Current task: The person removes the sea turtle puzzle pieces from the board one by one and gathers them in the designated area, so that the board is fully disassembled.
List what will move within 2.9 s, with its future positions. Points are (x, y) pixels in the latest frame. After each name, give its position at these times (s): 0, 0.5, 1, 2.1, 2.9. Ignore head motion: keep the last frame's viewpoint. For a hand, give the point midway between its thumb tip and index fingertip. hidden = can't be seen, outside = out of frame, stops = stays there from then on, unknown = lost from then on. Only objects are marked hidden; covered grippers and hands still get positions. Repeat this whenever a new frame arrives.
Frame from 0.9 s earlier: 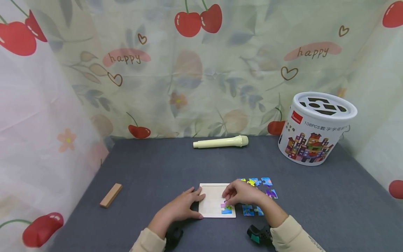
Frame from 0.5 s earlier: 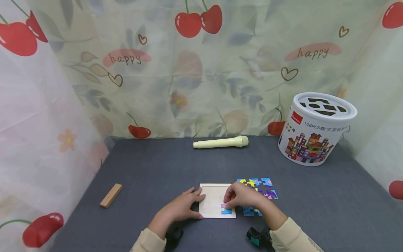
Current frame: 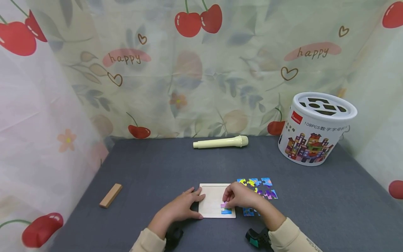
pink and blue puzzle piece: (226, 209) (226, 208) (230, 206) (267, 206) (278, 209)
right hand: (224, 202) (224, 202) (227, 198) (263, 197) (273, 199)

